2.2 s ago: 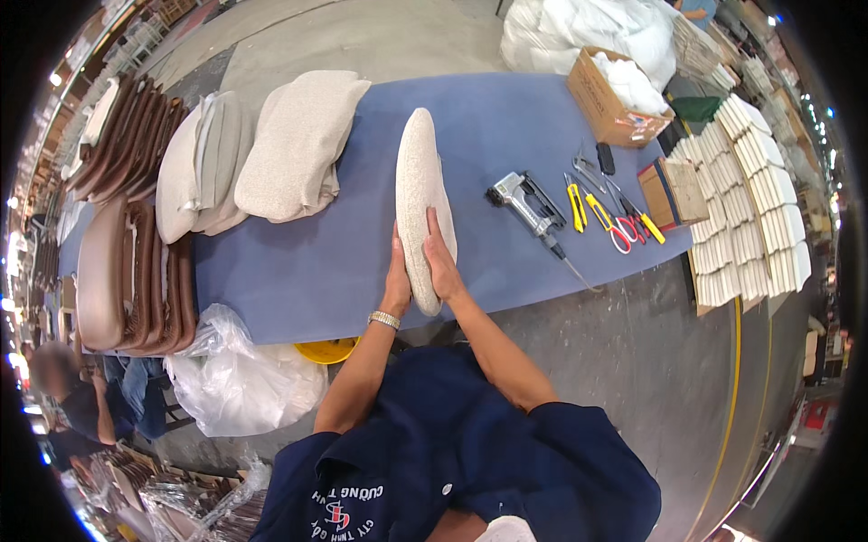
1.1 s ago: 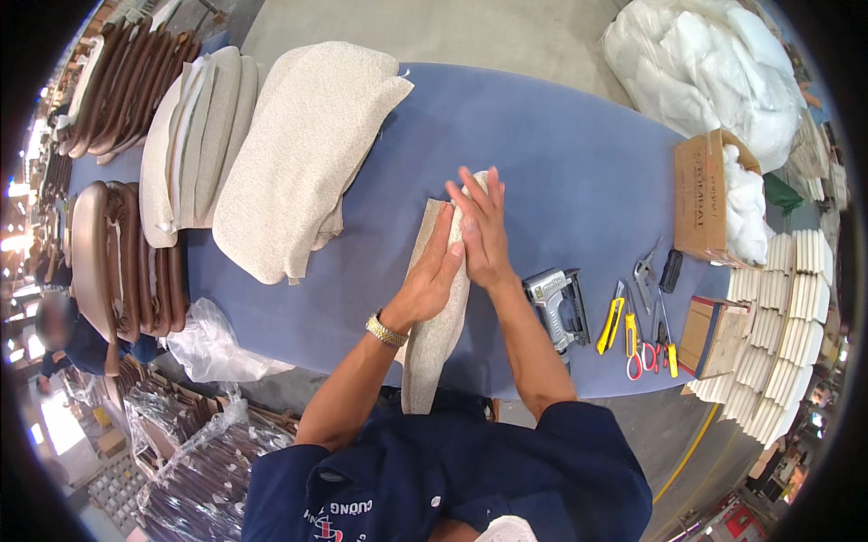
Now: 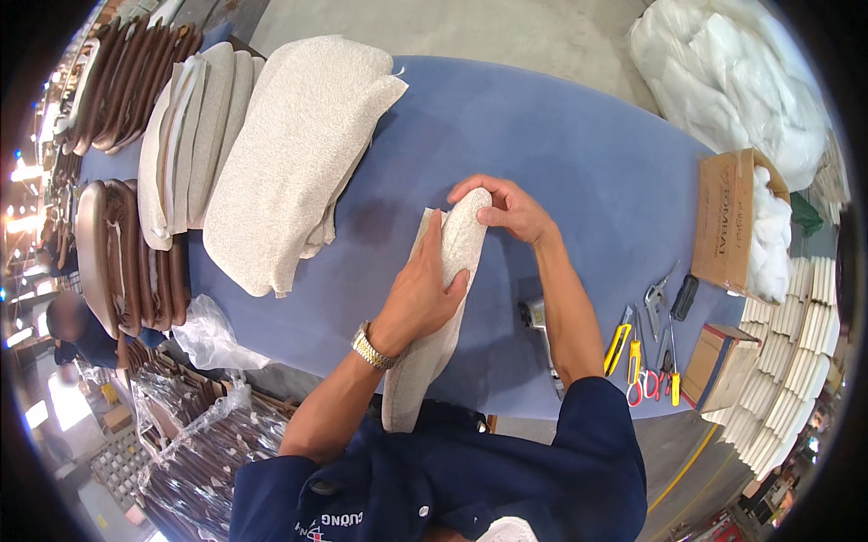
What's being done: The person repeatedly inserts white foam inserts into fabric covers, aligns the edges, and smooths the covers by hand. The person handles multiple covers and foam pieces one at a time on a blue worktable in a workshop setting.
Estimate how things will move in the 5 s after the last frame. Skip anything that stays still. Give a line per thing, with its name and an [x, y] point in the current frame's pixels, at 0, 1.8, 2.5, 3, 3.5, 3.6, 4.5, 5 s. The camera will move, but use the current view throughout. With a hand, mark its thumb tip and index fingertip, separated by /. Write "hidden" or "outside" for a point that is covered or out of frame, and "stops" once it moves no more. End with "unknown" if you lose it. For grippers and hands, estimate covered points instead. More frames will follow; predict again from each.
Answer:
beige fabric-covered cushion: [437, 309] [380, 422] [329, 420] [372, 405] [433, 332] [433, 334] [420, 333] [433, 332]
thin metal rod: hidden hidden hidden hidden hidden hidden [653, 324] [649, 247]
left hand: [462, 274]/[430, 214] [309, 358]/[341, 226] [321, 509]/[266, 359] [390, 457]/[313, 339] [440, 246]/[414, 211] [447, 239]/[418, 209] [412, 216]/[415, 181] [472, 248]/[450, 194]
right hand: [473, 214]/[461, 200] outside/[455, 367] [408, 468]/[395, 281] [543, 439]/[412, 156] [470, 205]/[451, 175] [467, 190]/[456, 164] [643, 319]/[648, 314] [628, 245]/[627, 240]

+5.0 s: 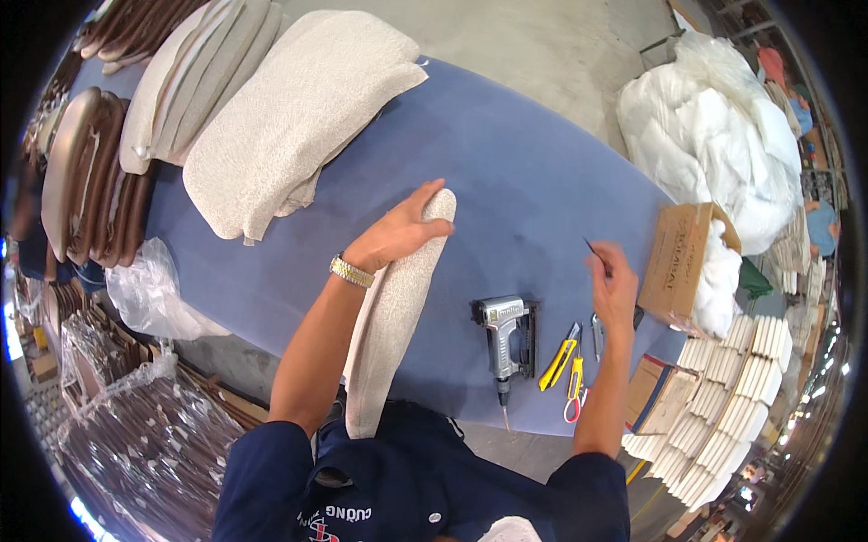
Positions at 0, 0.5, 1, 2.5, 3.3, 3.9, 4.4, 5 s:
beige fabric-covered cushion: [396, 309] [400, 305] [395, 306] [395, 303] [392, 305] [388, 318] [372, 306] [339, 319]
thin metal rod: [606, 267] [511, 176] [504, 191] [516, 182] [534, 250] [541, 283] stops
left hand: [452, 231]/[436, 182] [454, 234]/[428, 190] [449, 248]/[421, 195] [440, 250]/[420, 190] [427, 264]/[397, 202] [389, 360]/[347, 302] [365, 408]/[328, 357] [265, 354]/[289, 338]
right hand: [589, 260]/[589, 256] [472, 206]/[470, 197] [465, 215]/[461, 208] [470, 199]/[477, 195] [507, 191]/[514, 192] [393, 203]/[395, 202] [391, 294]/[409, 257] [384, 318]/[408, 288]

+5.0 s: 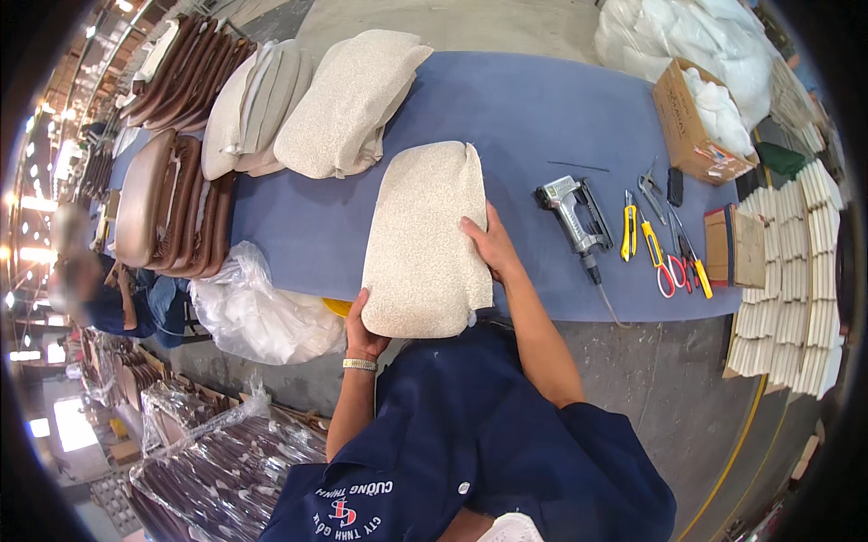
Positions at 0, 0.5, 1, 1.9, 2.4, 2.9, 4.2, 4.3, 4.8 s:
beige fabric-covered cushion: [425, 241] [418, 248] [426, 251] [420, 254] [420, 257] [413, 257] [382, 182] [377, 199] [392, 284]
left hand: [362, 292]/[383, 282] [357, 290]/[376, 285] [324, 251]/[326, 245] [337, 303]/[348, 306] [362, 319]/[369, 323] [324, 288]/[315, 275] [355, 252]/[385, 238] [306, 237]/[339, 215] [314, 277]/[319, 258]
right hand: [462, 219]/[475, 204] [445, 276]/[456, 269] [434, 314]/[444, 304] [500, 274]/[497, 277] [482, 284]/[480, 292] [487, 264]/[482, 268] [386, 222]/[393, 220] [391, 268]/[405, 258] [440, 329]/[443, 332]

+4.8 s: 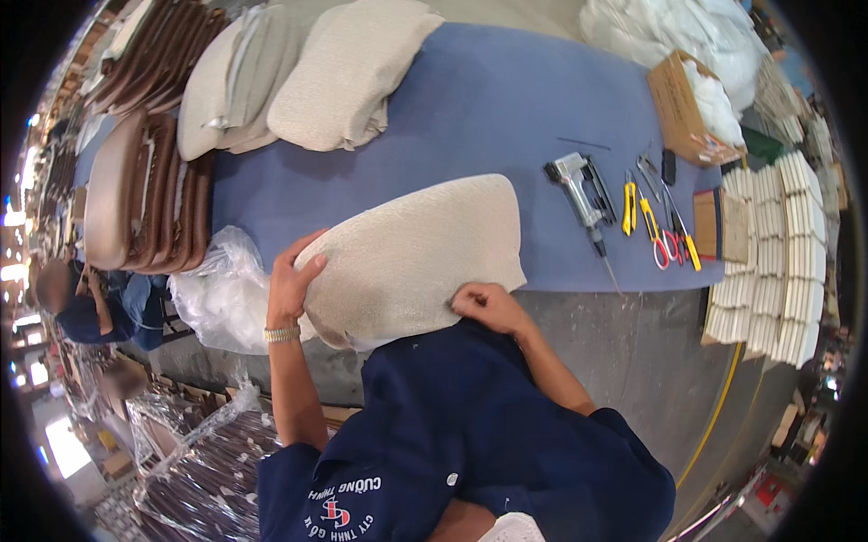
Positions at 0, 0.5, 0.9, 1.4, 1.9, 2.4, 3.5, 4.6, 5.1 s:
beige fabric-covered cushion: [411, 260] [445, 269] [453, 255] [437, 226] [440, 226] [435, 210] [462, 198] [456, 224] [479, 251]
left hand: [328, 257]/[328, 236] [368, 329]/[364, 285] [377, 333]/[407, 308] [509, 238]/[501, 181] [449, 181]/[456, 193] [405, 263]/[395, 210] [433, 246]/[416, 185] [421, 214]/[427, 206] [447, 221]/[442, 229]
right hand: [459, 305]/[460, 308] [520, 258]/[492, 247] [565, 224]/[569, 212] [498, 199]/[521, 176] [488, 190]/[501, 168] [475, 197]/[495, 186] [500, 200]/[487, 219] [500, 209]/[484, 225] [506, 229]/[483, 237]

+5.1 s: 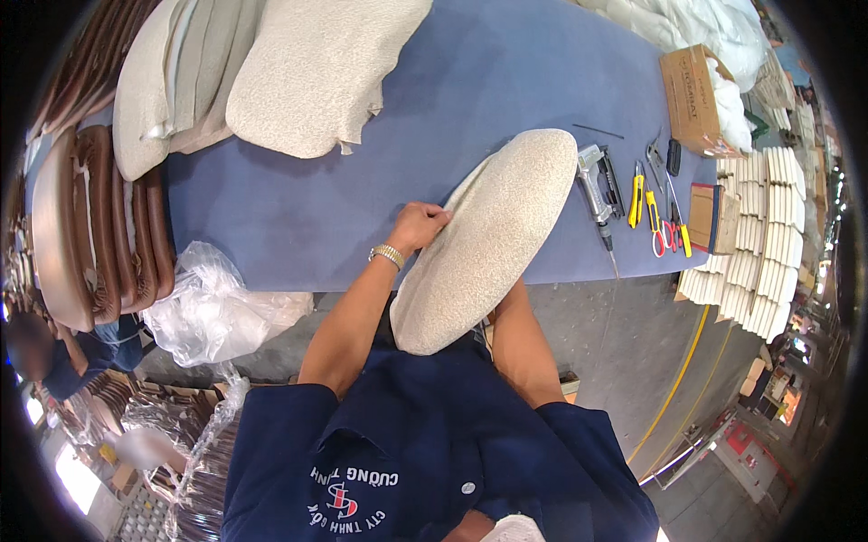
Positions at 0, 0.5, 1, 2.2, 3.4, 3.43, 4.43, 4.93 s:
beige fabric-covered cushion: [484, 241] [468, 231] [444, 220] [444, 219] [440, 222] [443, 222] [478, 230] [481, 237]
left hand: [453, 213]/[443, 218] [456, 188]/[445, 197] [445, 168]/[429, 187] [445, 167]/[431, 185] [444, 176]/[431, 195] [445, 176]/[432, 196] [433, 217]/[427, 220] [421, 250]/[423, 253]
right hand: [512, 215]/[485, 222] [495, 204]/[472, 208] [493, 191]/[478, 211] [493, 196]/[473, 215] [513, 157]/[503, 164] [514, 158]/[503, 164] [486, 230]/[474, 223] [493, 244]/[480, 236]

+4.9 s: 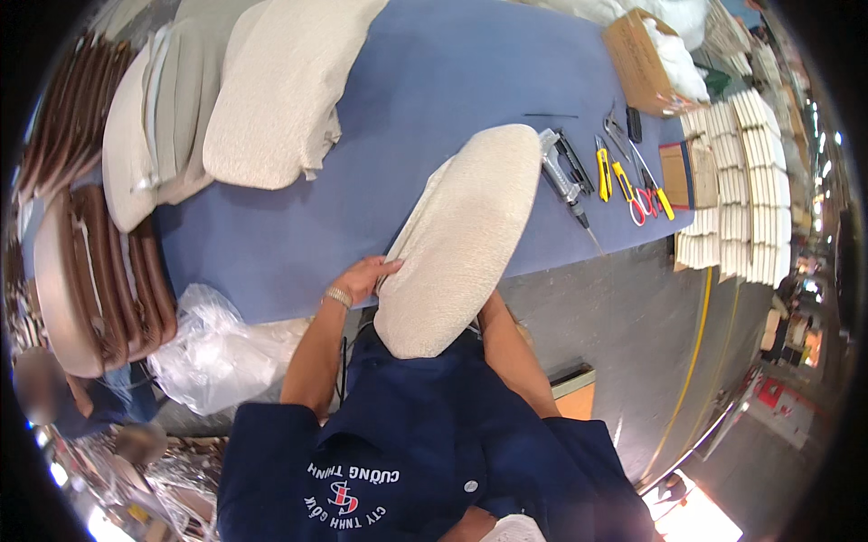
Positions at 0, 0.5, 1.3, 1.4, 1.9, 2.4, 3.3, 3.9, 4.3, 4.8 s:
beige fabric-covered cushion: [457, 240] [433, 233] [411, 235] [411, 234] [409, 230] [430, 240] [418, 236] [450, 242] [445, 245] [399, 246]
left hand: [401, 262]/[405, 266] [382, 237]/[386, 241] [418, 172]/[414, 187] [415, 169]/[414, 186] [432, 155]/[419, 158] [424, 181]/[408, 181] [439, 163]/[421, 174] [458, 160]/[438, 161] [408, 235]/[388, 243] [352, 265]/[346, 266]
right hand: [470, 244]/[457, 240] [476, 197]/[464, 193] [471, 160]/[457, 183] [469, 159]/[455, 183] [470, 162]/[455, 184] [479, 172]/[456, 180] [478, 167]/[456, 186] [482, 192]/[462, 194] [479, 202]/[463, 198] [447, 198]/[461, 165]

